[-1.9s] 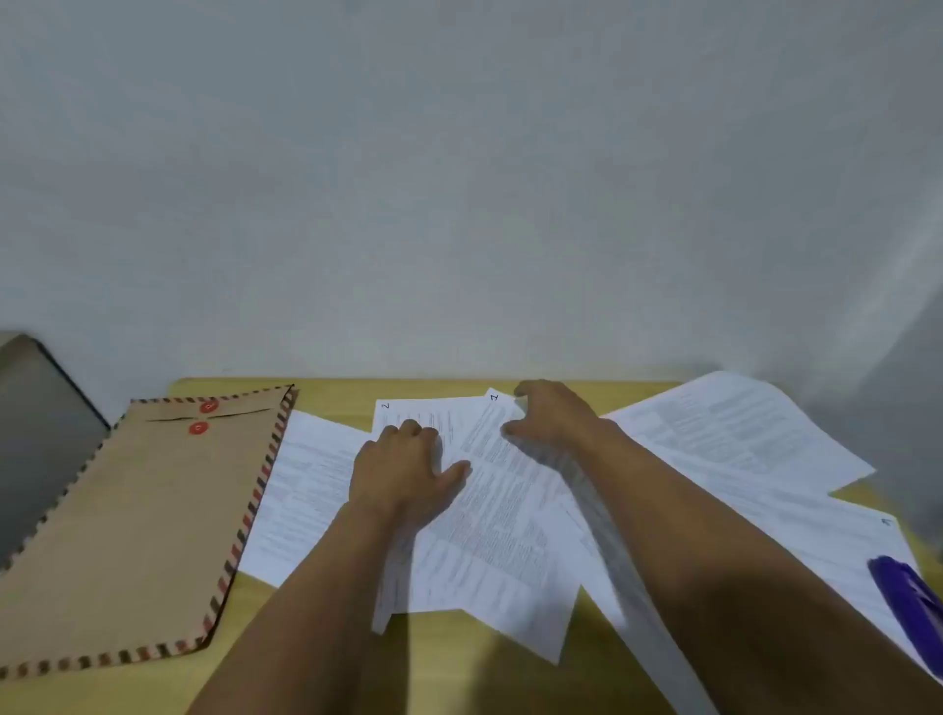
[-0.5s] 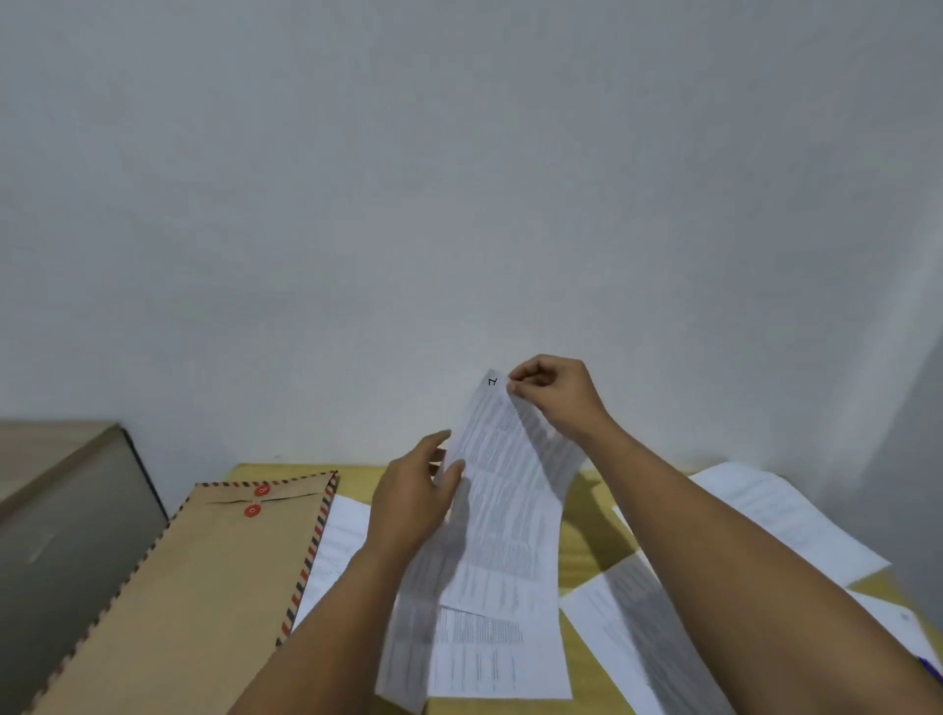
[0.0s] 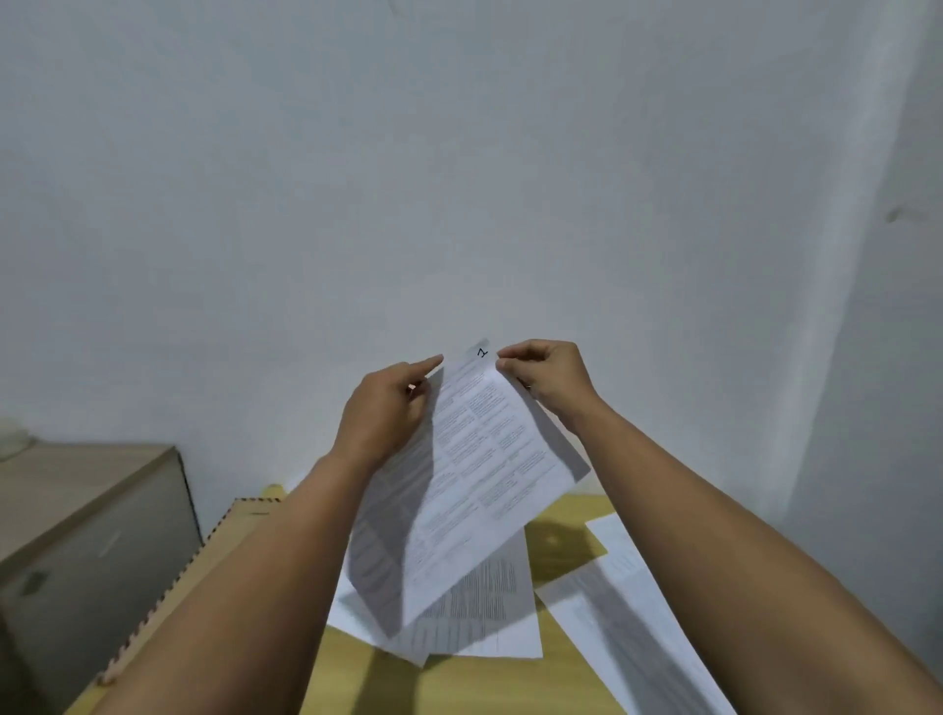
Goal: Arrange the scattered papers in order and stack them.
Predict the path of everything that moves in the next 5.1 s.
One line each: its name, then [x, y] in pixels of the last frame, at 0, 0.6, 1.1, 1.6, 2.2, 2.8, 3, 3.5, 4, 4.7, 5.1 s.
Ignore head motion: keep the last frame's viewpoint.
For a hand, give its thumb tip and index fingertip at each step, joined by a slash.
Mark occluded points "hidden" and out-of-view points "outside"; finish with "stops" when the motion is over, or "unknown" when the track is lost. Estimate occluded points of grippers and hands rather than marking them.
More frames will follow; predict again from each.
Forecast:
printed sheet numbered 1: [449, 486] [418, 599] [382, 609] [388, 602] [407, 571] [497, 587] [505, 585] [504, 566] [498, 570] [453, 527] [381, 583]
printed sheet numbered 2: [483, 597] [483, 597] [480, 572] [492, 568] [514, 501] [625, 509] [627, 517] hidden hidden hidden hidden
left hand: [420, 389]/[440, 360] [406, 502]/[407, 517] [375, 519]/[387, 504] [381, 518]/[393, 503] [409, 469]/[422, 451] [488, 455]/[503, 427] [502, 458]/[515, 428] [493, 454]/[504, 423] [483, 452]/[493, 422] [432, 429]/[436, 443] [357, 483]/[373, 474]
right hand: [501, 367]/[502, 362] [470, 491]/[468, 490] [449, 526]/[463, 513] [466, 521]/[469, 500] [514, 432]/[511, 432] [582, 419]/[581, 418] [576, 427]/[571, 430] [551, 441]/[548, 438] [539, 439]/[534, 436] [494, 412]/[494, 415] [418, 455]/[419, 462]

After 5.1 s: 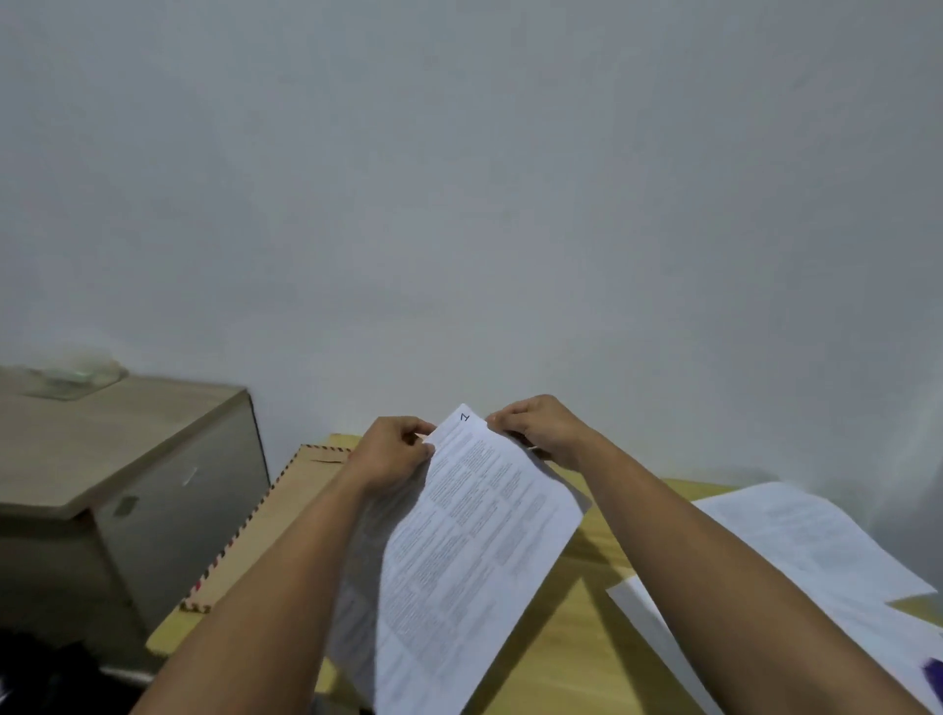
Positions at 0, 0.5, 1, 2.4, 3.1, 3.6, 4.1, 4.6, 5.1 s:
printed sheet numbered 1: [449, 553] [393, 579] [402, 593] [492, 586] [482, 548] [524, 541] [540, 540] [647, 582] [663, 682]
printed sheet numbered 3: hidden [478, 558] [509, 534] [579, 561] [573, 512] hidden hidden hidden hidden
left hand: [428, 448]/[445, 440] [375, 501]/[392, 496] [394, 499]/[407, 492] [486, 500]/[499, 495] [479, 455]/[493, 449] [510, 434]/[526, 428] [530, 431]/[528, 396] [642, 458]/[652, 436] [681, 546]/[683, 532]
right hand: [491, 424]/[491, 430] [459, 511]/[474, 487] [524, 517]/[543, 504] [567, 510]/[578, 497] [560, 440]/[558, 433] [588, 422]/[577, 421] [608, 424]/[598, 414] [738, 478]/[731, 446] [902, 693]/[882, 661]

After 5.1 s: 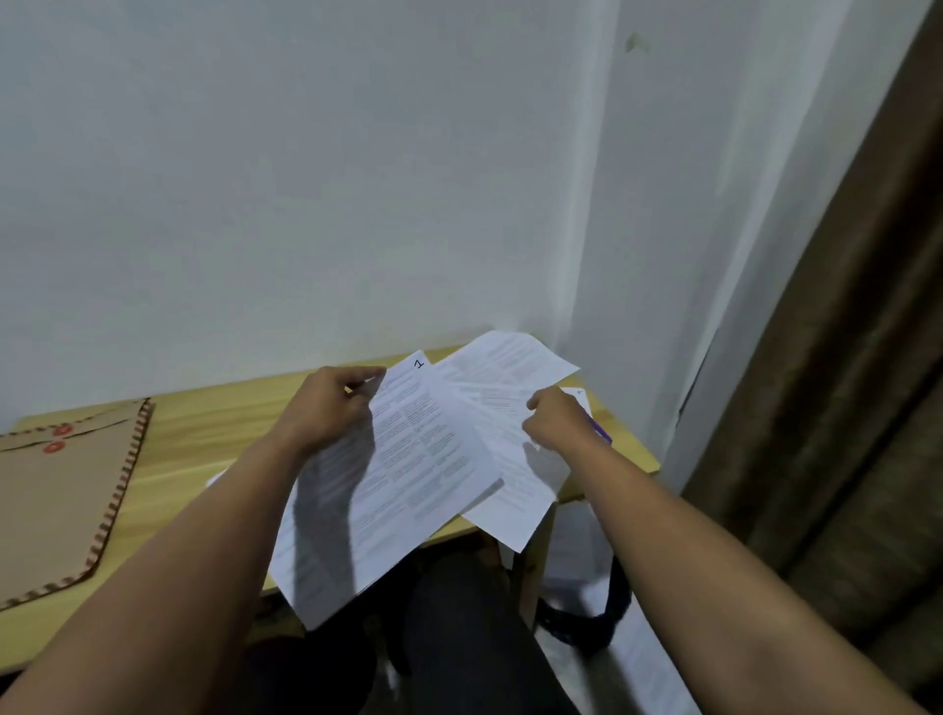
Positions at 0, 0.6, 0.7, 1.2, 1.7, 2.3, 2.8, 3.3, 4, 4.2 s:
printed sheet numbered 1: [383, 484] [390, 474] [389, 475] [388, 477] [372, 447] [328, 389] [300, 406] [295, 401] [338, 399] [346, 431]
printed sheet numbered 4: [508, 464] [514, 474] [515, 474] [520, 475] [486, 386] [433, 336] hidden hidden hidden hidden
left hand: [378, 380]/[384, 372] [377, 378]/[392, 363] [375, 380]/[393, 365] [372, 380]/[390, 363] [364, 348]/[379, 333] [292, 303]/[309, 278] [256, 303]/[272, 277] [255, 302]/[271, 278] [289, 307]/[301, 299] [327, 335]/[342, 329]
right hand: [538, 427]/[533, 415] [539, 463]/[550, 438] [540, 466]/[548, 439] [536, 457]/[553, 430] [517, 346]/[513, 329] [402, 261]/[392, 279] [336, 263]/[321, 284] [333, 289]/[314, 286] [370, 289]/[351, 281] [402, 331]/[391, 316]

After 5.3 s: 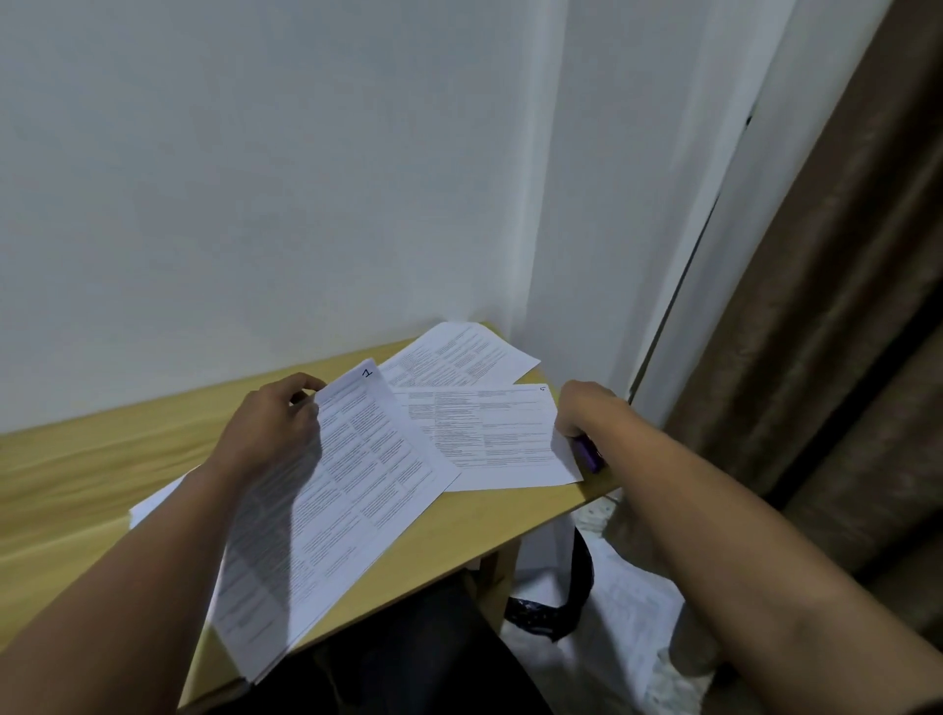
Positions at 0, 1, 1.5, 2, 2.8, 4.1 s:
printed sheet numbered 1: [327, 509] [328, 494] [315, 488] [272, 479] [208, 497] [253, 498]
printed sheet numbered 5: [483, 435] [483, 424] [482, 409] [393, 386] hidden hidden
left hand: [311, 405]/[328, 394] [314, 401]/[330, 391] [289, 386]/[307, 369] [218, 366]/[240, 342] [137, 381]/[160, 375] [222, 384]/[259, 370]
right hand: [580, 429]/[578, 424] [541, 394]/[561, 397] [500, 336]/[500, 345] [350, 293]/[336, 311] [219, 292]/[209, 294] [311, 372]/[301, 361]

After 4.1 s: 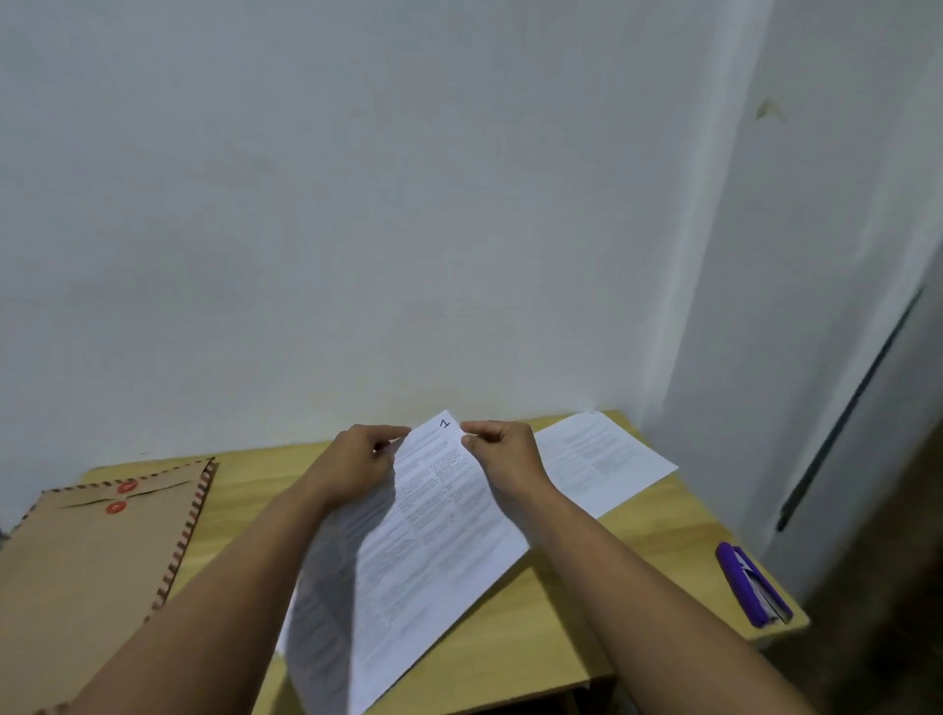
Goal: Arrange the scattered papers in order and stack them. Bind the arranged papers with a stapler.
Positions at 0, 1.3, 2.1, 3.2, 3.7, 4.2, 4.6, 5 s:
printed sheet numbered 1: [405, 553] [424, 522] [354, 505] [346, 476] [378, 539] [387, 588] stops
printed sheet numbered 6: [589, 469] [571, 484] [453, 409] hidden hidden hidden hidden hidden
purple stapler: [753, 584] [753, 584] [753, 584] [753, 584] [753, 584] [753, 584] [753, 584] [689, 573]
left hand: [398, 444]/[429, 437] [406, 457]/[443, 433] [313, 394]/[360, 344] [324, 365]/[322, 378] [369, 434]/[389, 431] [391, 523]/[406, 505] stops
right hand: [465, 443]/[457, 432] [599, 406]/[589, 399] [443, 354]/[445, 357] [423, 348]/[413, 341] [458, 450]/[448, 423] [497, 500]/[499, 485] [690, 566]/[714, 544] [663, 551]/[675, 549]

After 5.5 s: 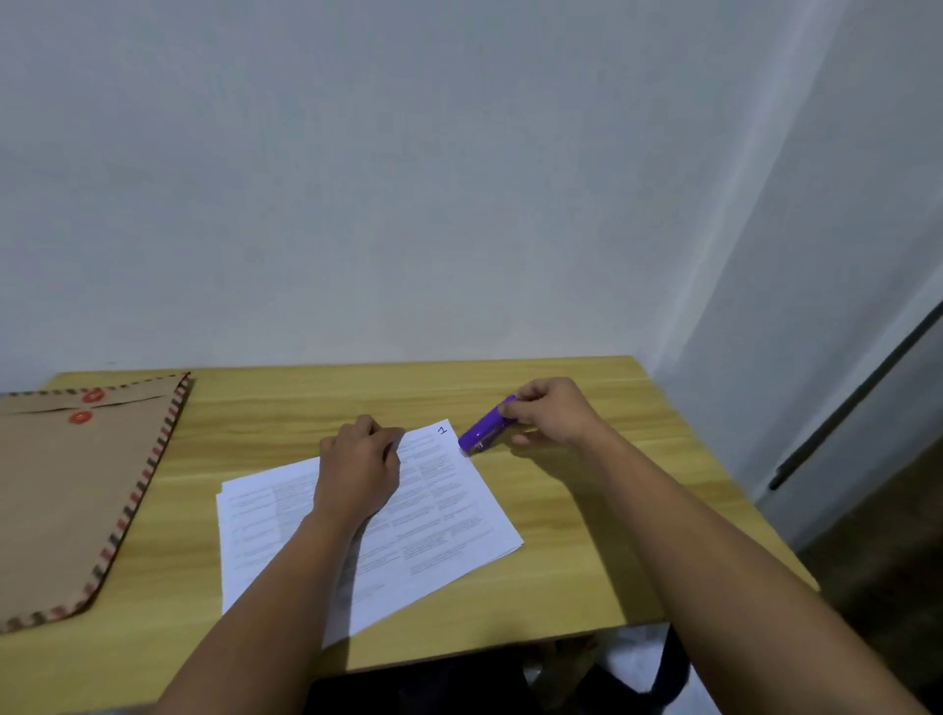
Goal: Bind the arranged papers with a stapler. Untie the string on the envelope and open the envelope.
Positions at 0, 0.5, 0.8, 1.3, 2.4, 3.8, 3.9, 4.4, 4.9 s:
printed sheet numbered 1: [371, 528] [371, 528] [371, 528] [372, 528] [375, 532] [457, 523] stops
purple stapler: [491, 425] [486, 434] [497, 422] [482, 435] [471, 430] [644, 460] stops
left hand: [379, 458]/[396, 448] [384, 452]/[396, 437] [384, 446]/[393, 438] [394, 441]/[398, 438] [396, 441]/[400, 435] [451, 446]/[458, 428] [405, 436]/[410, 416] [32, 491]/[29, 467] [67, 537]/[48, 498]
right hand: [505, 418]/[512, 416] [475, 454]/[490, 416] [482, 426]/[491, 410] [452, 452]/[468, 444] [446, 441]/[457, 436] [548, 426]/[577, 412] [504, 421]/[531, 404] [173, 456]/[200, 426] [119, 554]/[162, 509]

